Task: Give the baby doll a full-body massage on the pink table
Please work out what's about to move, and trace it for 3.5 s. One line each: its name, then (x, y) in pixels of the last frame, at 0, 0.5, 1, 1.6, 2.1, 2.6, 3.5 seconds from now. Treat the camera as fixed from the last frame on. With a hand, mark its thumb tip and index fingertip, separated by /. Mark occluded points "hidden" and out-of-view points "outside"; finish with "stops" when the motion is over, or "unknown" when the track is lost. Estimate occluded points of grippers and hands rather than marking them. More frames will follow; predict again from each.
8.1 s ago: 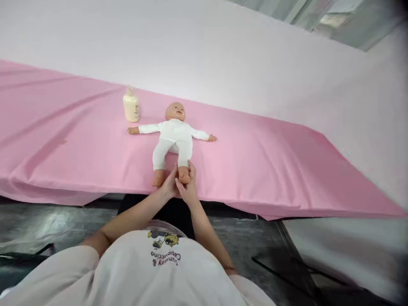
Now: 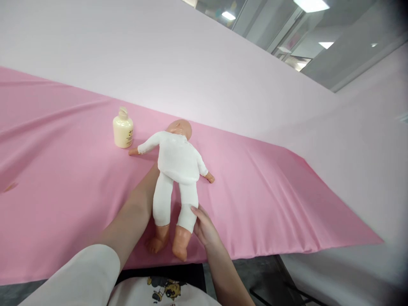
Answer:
right hand: (190, 205)/(186, 198) (192, 201)/(194, 188) (183, 192)/(184, 172) (168, 186)/(166, 168) (174, 159)/(172, 147) (167, 163)/(168, 149) (175, 166)/(174, 160)

